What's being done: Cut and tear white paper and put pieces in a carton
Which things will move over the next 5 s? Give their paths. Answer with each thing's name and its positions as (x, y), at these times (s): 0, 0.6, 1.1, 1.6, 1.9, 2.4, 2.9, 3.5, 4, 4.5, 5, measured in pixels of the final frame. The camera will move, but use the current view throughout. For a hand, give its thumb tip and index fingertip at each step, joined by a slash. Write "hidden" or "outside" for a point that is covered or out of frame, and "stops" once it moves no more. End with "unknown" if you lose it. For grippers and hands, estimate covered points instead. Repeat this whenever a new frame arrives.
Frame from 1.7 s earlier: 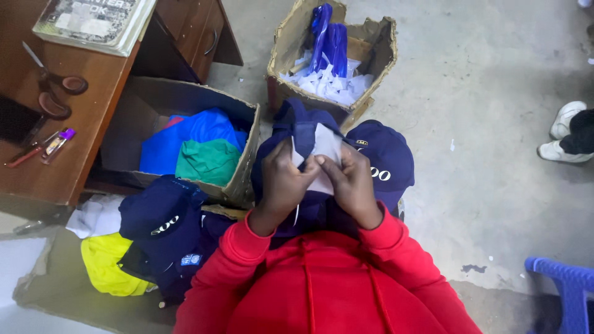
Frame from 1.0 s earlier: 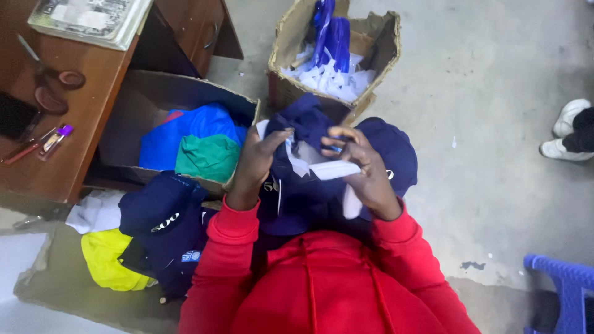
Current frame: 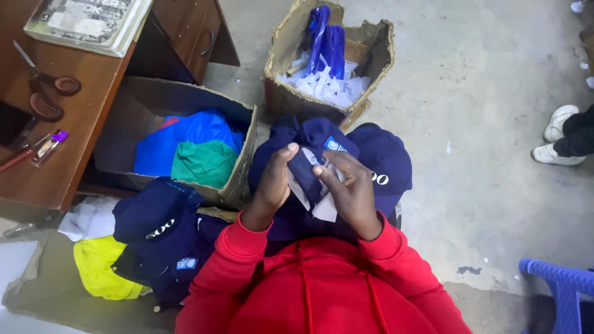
navy cap with 500 logo: (316, 156) (306, 182) (313, 199) (313, 207) (309, 216) (308, 206) (315, 156) (328, 179) (328, 206) (341, 222) (341, 229)
white backing paper: (317, 190) (328, 187) (329, 193) (325, 200) (318, 206) (321, 225) (337, 195) (355, 210) (318, 191) (338, 202) (332, 207)
left hand: (293, 147)/(298, 157) (296, 168)/(303, 157) (311, 174)/(316, 160) (311, 190)/(306, 183) (291, 199)/(297, 199) (316, 227)/(315, 220) (300, 186)/(311, 172) (316, 161)/(312, 155) (315, 189)/(318, 188) (326, 205)/(314, 199) (332, 219)/(317, 210)
right hand: (314, 168)/(319, 156) (320, 163)/(320, 169) (318, 175)/(316, 179) (311, 187)/(312, 190) (307, 195)/(309, 198) (309, 183)/(309, 193) (329, 149)/(327, 153) (345, 162)/(341, 163) (333, 194)/(336, 159) (332, 179)/(323, 193) (330, 208)/(326, 211)

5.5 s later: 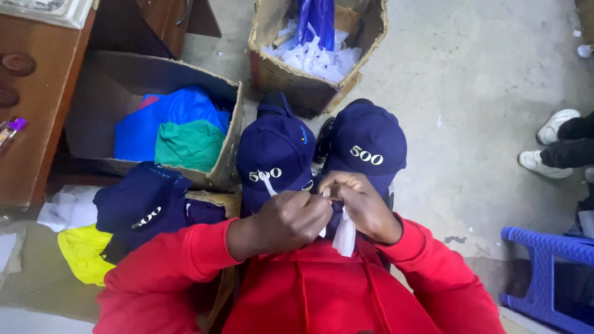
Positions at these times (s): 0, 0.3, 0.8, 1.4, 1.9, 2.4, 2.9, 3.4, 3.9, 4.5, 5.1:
navy cap with 500 logo: (332, 218) (326, 216) (306, 195) (288, 180) (298, 179) (297, 175) (292, 167) (284, 168) (287, 162) (316, 156) (363, 160)
scissors with red and black handles: (9, 74) (9, 74) (9, 74) outside outside (172, 149) (285, 193) (289, 179) (240, 155) (252, 137) (279, 129)
white backing paper: (343, 227) (341, 225) (303, 177) (327, 152) (344, 154) (340, 149) (327, 144) (323, 158) (329, 163) (363, 183) (420, 193)
left hand: (321, 208)/(320, 213) (321, 201)/(311, 207) (308, 183)/(298, 185) (32, 52)/(2, 58) (9, 60)/outside (171, 149)/(186, 148) (283, 231)/(285, 221) (294, 209)/(293, 200) (262, 166)/(256, 159) (272, 175)/(274, 164) (292, 162)/(288, 154)
right hand: (326, 190)/(319, 198) (323, 194)/(319, 201) (307, 197)/(314, 184) (310, 122)/(322, 141) (323, 127)/(324, 148) (325, 121)/(319, 137) (323, 112)/(316, 124) (313, 123)/(312, 137) (313, 139)/(307, 131) (343, 135)/(344, 142) (414, 147)/(414, 154)

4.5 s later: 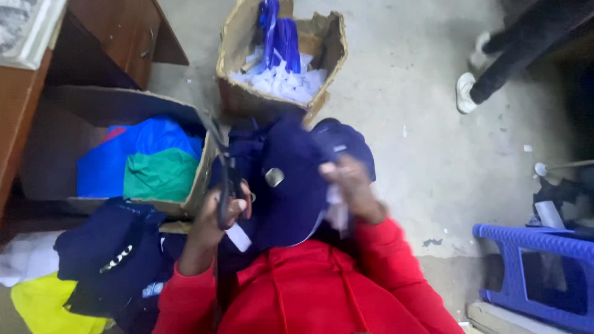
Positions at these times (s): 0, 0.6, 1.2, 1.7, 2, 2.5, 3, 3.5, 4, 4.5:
navy cap with 500 logo: (290, 181) (354, 179) stops
navy cap with 500 logo: (243, 167) (243, 167) (243, 167) (243, 167) (243, 167) (243, 167) (243, 167) (243, 167) (252, 196) (256, 201)
scissors with red and black handles: (224, 172) (249, 163) (354, 99) (349, 20) (389, 18) (401, 31) (241, 81) outside outside outside
white backing paper: (336, 204) (391, 206) (318, 157) (321, 142) (319, 98) (291, 56) hidden hidden hidden hidden
left hand: (247, 204)/(249, 193) (267, 189)/(262, 182) (286, 113)/(283, 106) (327, 98)/(330, 97) (325, 72)/(322, 69) (288, 55)/(296, 56) (241, 130)/(238, 122) (24, 150)/(2, 151) (153, 155)/(144, 143) (248, 183)/(244, 170)
right hand: (313, 160)/(315, 166) (381, 164)/(382, 170) (356, 100)/(329, 100) (336, 75)/(334, 51) (384, 71)/(370, 57) (390, 85)/(370, 79) (330, 161)/(327, 137) (290, 203)/(288, 188) (287, 170)/(287, 181) (283, 163)/(272, 175)

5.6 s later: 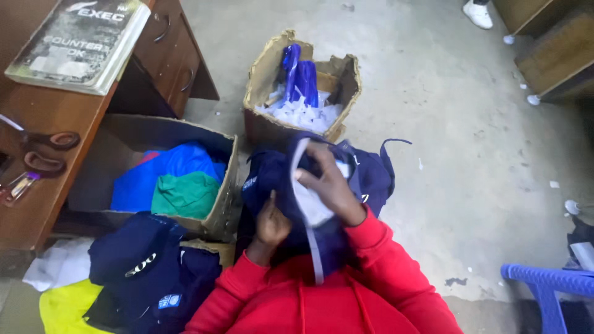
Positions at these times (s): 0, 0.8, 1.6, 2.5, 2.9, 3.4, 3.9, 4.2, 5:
navy cap with 500 logo: (302, 195) (298, 200) (286, 204) (285, 196) (283, 207) (281, 197) (280, 199) (268, 194) (276, 202)
white backing paper: (316, 195) (289, 187) (297, 190) (301, 199) (292, 193) (289, 189) (285, 190) (330, 201) (271, 202)
torn white paper scraps: hidden hidden hidden (321, 284) (269, 180) (257, 221) (258, 170) (229, 209) (248, 208)
left hand: (264, 191)/(286, 188) (278, 190)/(285, 180) (276, 189)/(282, 185) (320, 280)/(318, 285) (280, 178)/(275, 170) (273, 192)/(272, 181) (261, 181)/(258, 175) (246, 166)/(246, 168) (275, 164)/(279, 172)
right hand: (290, 175)/(295, 145) (297, 186)/(301, 185) (312, 174)/(310, 172) (295, 175)/(297, 174) (284, 185)/(288, 178) (278, 191)/(283, 182) (276, 198)/(274, 198) (326, 203)/(314, 181) (270, 203)/(262, 197)

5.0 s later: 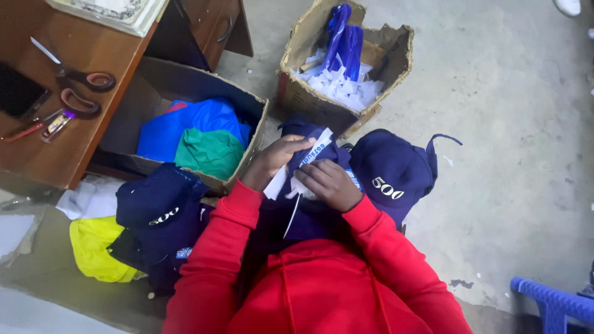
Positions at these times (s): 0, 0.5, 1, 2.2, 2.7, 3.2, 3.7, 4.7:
white backing paper: (303, 181) (328, 148) (342, 176) (363, 164) (358, 188) (356, 195) (344, 193) (350, 198)
torn white paper scraps: (277, 182) (300, 174) (288, 142) (311, 167) (312, 172) (312, 177) (322, 183) (282, 173)
left hand: (312, 141)/(314, 150) (316, 188)/(302, 164) (304, 155)/(294, 136) (325, 153)/(323, 159) (326, 177)/(324, 170) (320, 176)/(320, 169) (325, 182)/(323, 182) (284, 170)/(293, 162)
right hand: (303, 183)/(295, 175) (326, 139)/(326, 142) (337, 150)/(337, 147) (345, 161)/(348, 140) (335, 173)/(335, 173) (333, 175)/(334, 178) (330, 167)/(327, 169) (333, 170)/(329, 168)

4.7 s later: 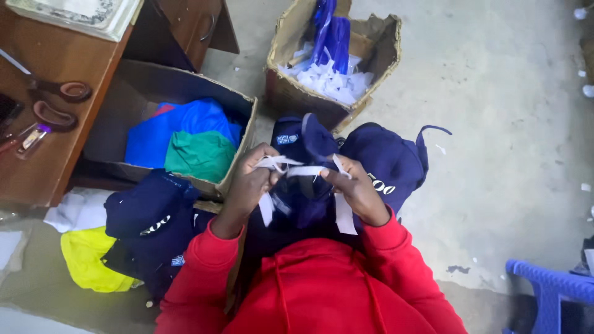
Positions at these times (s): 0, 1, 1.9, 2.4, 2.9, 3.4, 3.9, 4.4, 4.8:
navy cap with 500 logo: (304, 176) (308, 196) (330, 172) (311, 147) (305, 165) (309, 172) (307, 174) (306, 175) (303, 178)
white backing paper: (342, 197) (356, 260) (374, 216) (335, 181) (340, 196) (332, 204) (337, 209) (330, 190) (318, 206)
torn white paper scraps: (270, 176) (313, 250) (327, 36) hidden hidden hidden hidden hidden hidden
left hand: (271, 173)/(280, 165) (322, 251)/(308, 252) (337, 18)/(315, 20) (305, 139)/(307, 141) (297, 151)/(294, 153) (296, 164)/(294, 166) (303, 175)/(306, 173) (305, 182)/(304, 183) (306, 210)/(295, 210)
right hand: (322, 169)/(318, 168) (327, 254)/(333, 253) (349, 186)/(347, 180) (330, 134)/(327, 129) (331, 147)/(331, 147) (314, 163)/(319, 170) (313, 171)/(317, 184) (306, 195)/(305, 190) (308, 213)/(305, 209)

